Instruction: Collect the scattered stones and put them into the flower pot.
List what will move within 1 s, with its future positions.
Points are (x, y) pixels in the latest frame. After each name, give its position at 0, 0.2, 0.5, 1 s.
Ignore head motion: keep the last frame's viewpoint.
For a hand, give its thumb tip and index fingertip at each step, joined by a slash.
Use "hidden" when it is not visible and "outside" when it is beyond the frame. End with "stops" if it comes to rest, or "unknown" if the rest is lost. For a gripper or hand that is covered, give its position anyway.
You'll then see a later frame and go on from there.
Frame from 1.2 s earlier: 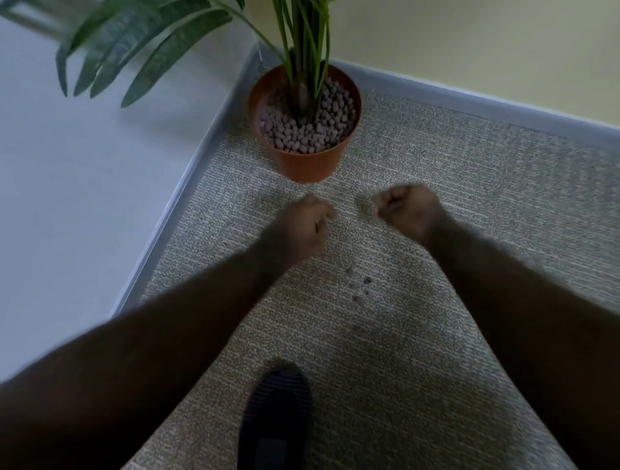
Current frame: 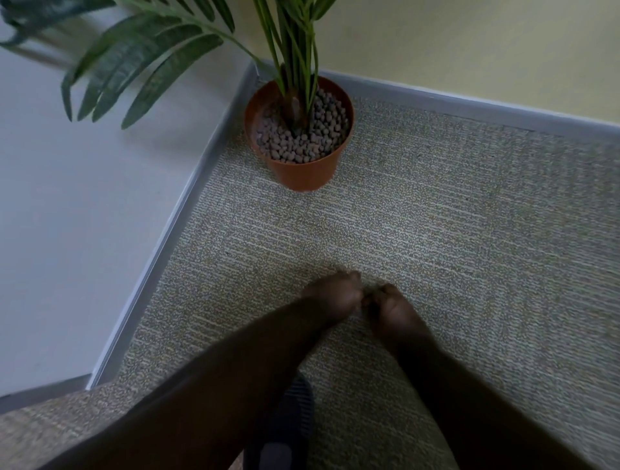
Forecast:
left hand: (355, 294)/(349, 290) (354, 297)/(347, 293) (346, 293)/(338, 294) (341, 297)/(333, 297)
right hand: (366, 306)/(364, 306) (367, 323)/(364, 326) (362, 323)/(360, 326) (355, 332)/(350, 323)

